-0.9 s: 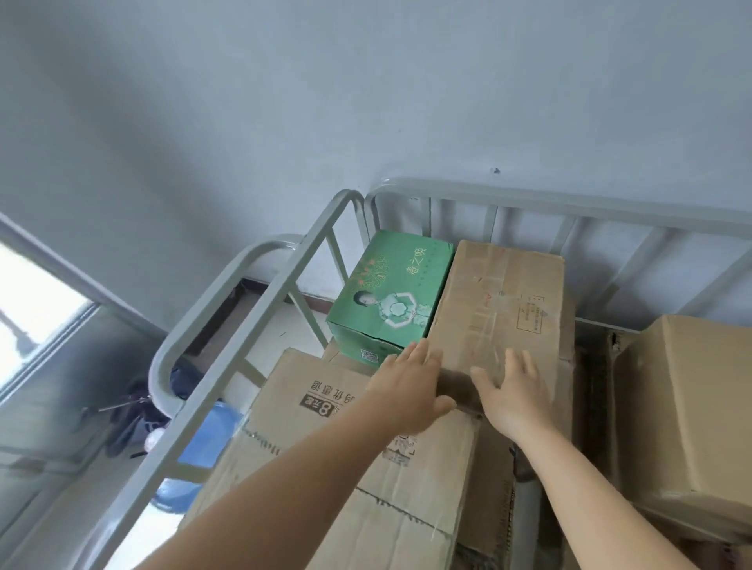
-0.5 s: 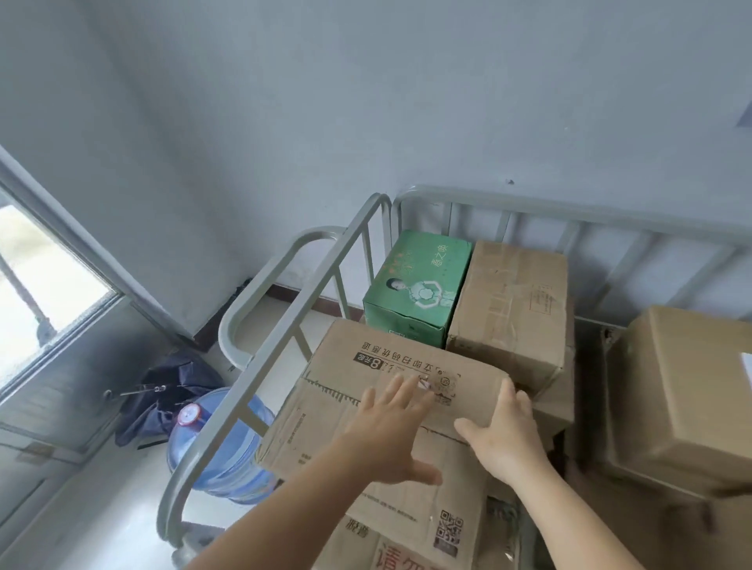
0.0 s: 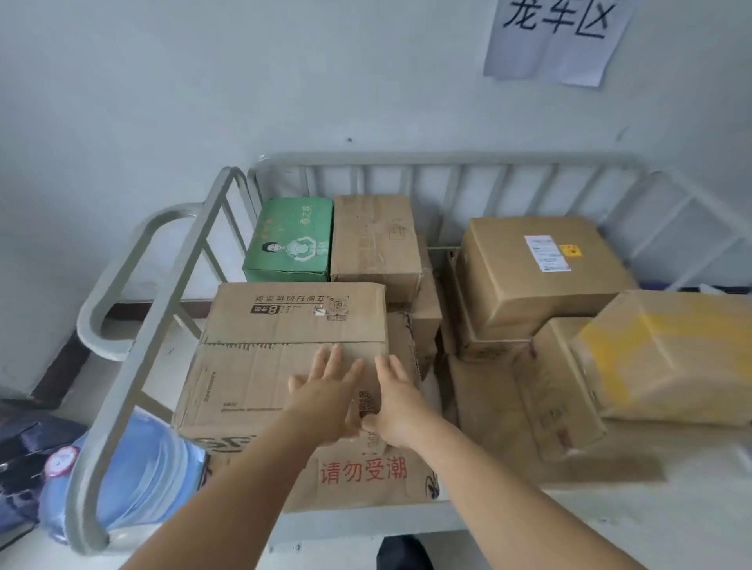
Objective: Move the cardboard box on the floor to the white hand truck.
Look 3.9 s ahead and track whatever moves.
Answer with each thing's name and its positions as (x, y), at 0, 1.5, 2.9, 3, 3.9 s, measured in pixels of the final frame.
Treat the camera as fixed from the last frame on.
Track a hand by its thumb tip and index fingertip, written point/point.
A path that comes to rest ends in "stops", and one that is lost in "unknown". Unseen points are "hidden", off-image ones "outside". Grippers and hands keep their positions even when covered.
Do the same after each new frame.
small cardboard box with yellow tape: (676, 353) outside (558, 372) (552, 372) (542, 379)
left hand: (359, 431)/(362, 351) (705, 341)/(671, 281) (525, 405)/(495, 386) (522, 405)/(491, 386) (515, 423)/(490, 375)
right hand: (363, 415)/(382, 345) outside (546, 393)/(572, 361) (541, 396)/(566, 363) (558, 424)/(526, 379)

